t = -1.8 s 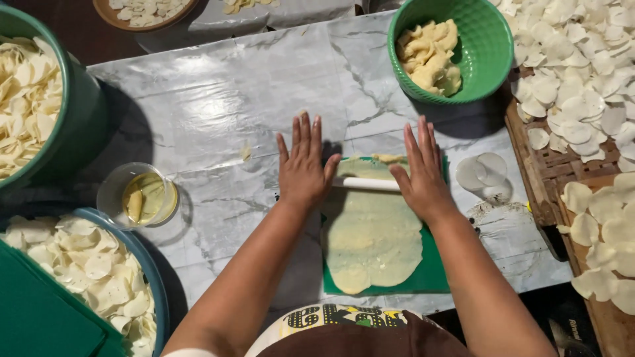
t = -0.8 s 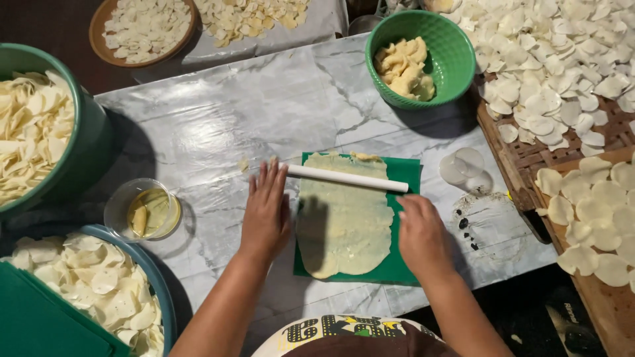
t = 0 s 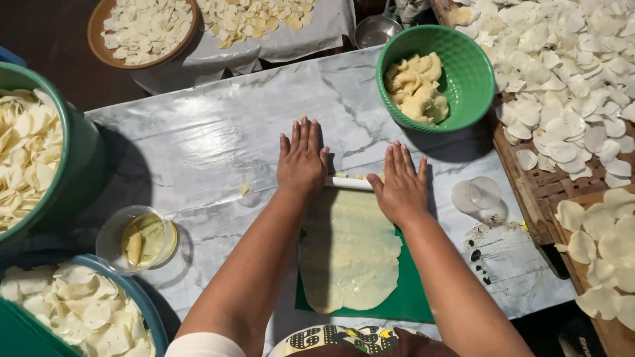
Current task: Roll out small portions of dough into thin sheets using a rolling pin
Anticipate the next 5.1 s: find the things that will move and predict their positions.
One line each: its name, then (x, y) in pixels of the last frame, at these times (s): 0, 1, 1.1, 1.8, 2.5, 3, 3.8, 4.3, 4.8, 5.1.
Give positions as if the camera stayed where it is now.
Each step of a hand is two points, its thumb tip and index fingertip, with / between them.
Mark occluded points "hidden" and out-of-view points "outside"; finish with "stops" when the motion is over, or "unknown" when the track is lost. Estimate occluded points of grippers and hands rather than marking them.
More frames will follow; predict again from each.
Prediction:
white rolling pin: (351, 183) (354, 177) (354, 177) (335, 167) (339, 237) (341, 248) stops
left hand: (328, 147)/(313, 123) (329, 124)/(306, 101) (328, 127)/(309, 103) (315, 180)/(312, 169) (325, 248)/(331, 230) (322, 255)/(333, 238) stops
right hand: (367, 177)/(390, 150) (411, 218)/(420, 197) (426, 231)/(434, 213) (462, 270)/(457, 255) (470, 178)/(474, 178) (428, 124)/(407, 115) (431, 116)/(428, 112) (382, 97)/(392, 73) (383, 107)/(387, 79) (388, 116)/(381, 87)

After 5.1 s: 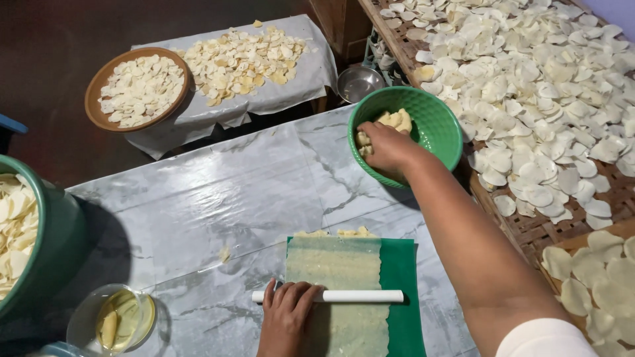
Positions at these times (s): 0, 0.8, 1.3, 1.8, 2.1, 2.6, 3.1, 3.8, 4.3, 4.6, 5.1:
white rolling pin: (327, 297) (309, 297) (295, 307) (298, 305) (305, 302) (324, 302) (349, 285) (348, 283) (374, 283) (380, 274) (379, 266)
small lump of dough: hidden (400, 267) (400, 273) (402, 283) (402, 283) (394, 280) (401, 283) (404, 299) (444, 340) stops
small translucent plastic cup: (464, 246) (464, 246) (464, 246) (482, 232) (499, 252) stops
left hand: (309, 304)/(319, 288) (288, 314)/(299, 291) (279, 319)/(285, 304) (288, 320)/(287, 304) (295, 320)/(298, 304) (317, 317)/(315, 302) (336, 295)/(341, 280) (335, 296)/(339, 280) (359, 289)/(367, 277) (362, 273)/(362, 241) (366, 248)/(349, 216)
right hand: (369, 157)/(359, 129) (409, 284)/(401, 272) (402, 279)/(407, 282) (461, 234)/(468, 223) (409, 273)/(419, 274) (391, 274)/(398, 274) (398, 275)/(400, 274) (392, 272)/(398, 272) (413, 266)/(423, 271) (412, 259)/(421, 266) (414, 248)/(423, 263)

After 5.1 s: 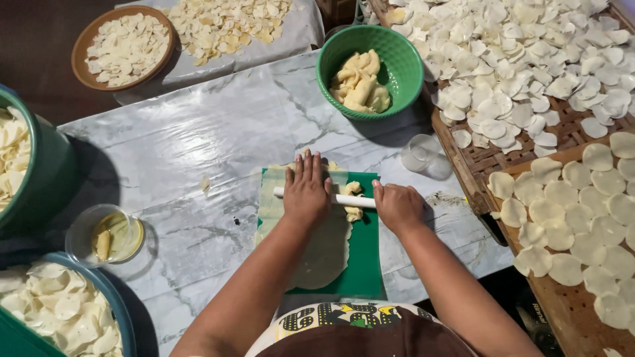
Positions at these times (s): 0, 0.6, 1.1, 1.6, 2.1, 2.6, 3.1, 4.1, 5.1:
white rolling pin: (343, 199) (344, 204) (343, 208) (356, 198) (358, 206) (357, 216) (354, 220) (356, 227) (353, 206)
left hand: (330, 180)/(317, 154) (332, 180)/(317, 150) (331, 189)/(317, 160) (334, 179)/(325, 151) (332, 190)/(319, 163) (328, 208)/(317, 177) (328, 216)/(317, 185) (326, 201)/(313, 174) (335, 186)/(322, 156)
right hand: (375, 183)/(386, 200) (382, 186)/(397, 166) (374, 202)/(388, 178) (384, 209)/(395, 182) (389, 217)/(385, 202) (376, 230)/(393, 202) (371, 241)/(391, 209) (374, 232)/(391, 205) (372, 197)/(372, 181)

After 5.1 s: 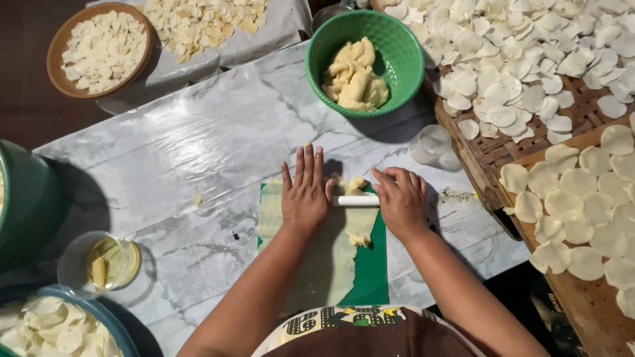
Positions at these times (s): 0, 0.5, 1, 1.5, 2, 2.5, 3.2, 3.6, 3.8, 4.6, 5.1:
white rolling pin: (354, 200) (352, 209) (356, 207) (359, 196) (360, 197) (356, 202) (363, 225) (355, 213) (349, 191) (352, 203) (356, 202)
green plastic mat: (321, 244) (321, 244) (321, 244) (321, 244) (321, 244) (321, 244) (321, 244) (324, 245) (325, 229) (326, 224) (326, 224)
thin rolled dough sheet: (308, 245) (308, 245) (308, 245) (308, 245) (308, 245) (308, 245) (308, 245) (312, 245) (310, 230) (313, 222) (313, 222)
left hand: (334, 181)/(319, 149) (339, 207)/(324, 171) (330, 210)/(328, 199) (338, 185)/(335, 156) (338, 184)/(331, 156) (332, 189)/(322, 159) (330, 222)/(323, 192) (326, 218)/(313, 187) (323, 199)/(308, 168) (326, 172)/(302, 145) (329, 178)/(306, 149)
right hand: (375, 189)/(373, 172) (373, 196)/(378, 191) (384, 216)/(384, 203) (385, 207)/(378, 188) (371, 211)/(386, 179) (380, 204)/(383, 187) (412, 275)/(405, 266) (376, 256)/(378, 259) (378, 235)/(387, 239) (374, 180)/(383, 156) (385, 214)/(383, 200)

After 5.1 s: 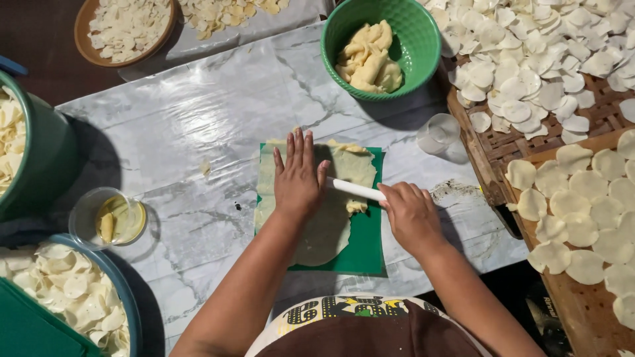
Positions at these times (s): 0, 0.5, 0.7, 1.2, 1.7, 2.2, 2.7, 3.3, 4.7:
white rolling pin: (353, 188) (351, 209) (351, 211) (355, 210) (351, 211) (356, 203) (350, 221) (353, 198) (347, 222)
left hand: (328, 163)/(309, 134) (323, 178)/(314, 142) (326, 176)/(312, 145) (329, 171)/(314, 141) (325, 183)/(306, 152) (329, 157)/(308, 127) (321, 205)/(306, 174) (326, 175)/(311, 144) (323, 207)/(313, 177)
right hand: (381, 203)/(380, 189) (379, 223)/(374, 206) (371, 215)/(380, 189) (374, 221)/(378, 207) (379, 224)/(378, 208) (381, 184)/(390, 164) (378, 235)/(375, 215) (366, 208)/(384, 172) (366, 221)/(382, 192)

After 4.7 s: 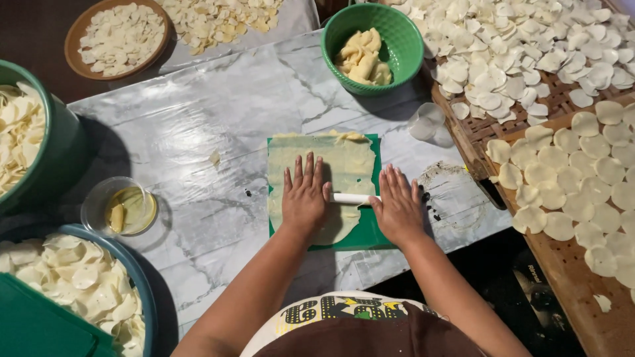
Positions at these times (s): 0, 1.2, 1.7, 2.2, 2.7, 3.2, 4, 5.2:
white rolling pin: (352, 199) (363, 210) (362, 176) (362, 167) (358, 151) (357, 151) (349, 163) (325, 157)
left hand: (330, 185)/(320, 158) (329, 207)/(335, 188) (346, 161)/(335, 136) (343, 156)/(331, 130) (338, 145)/(324, 119) (336, 140)/(322, 115) (321, 164)/(308, 136) (313, 139)/(299, 119)
right hand: (369, 197)/(381, 172) (410, 229)/(399, 213) (376, 167)/(389, 143) (360, 174)/(381, 144) (367, 165)/(389, 134) (362, 162)/(385, 131) (383, 171)/(378, 158) (337, 141)/(331, 135)

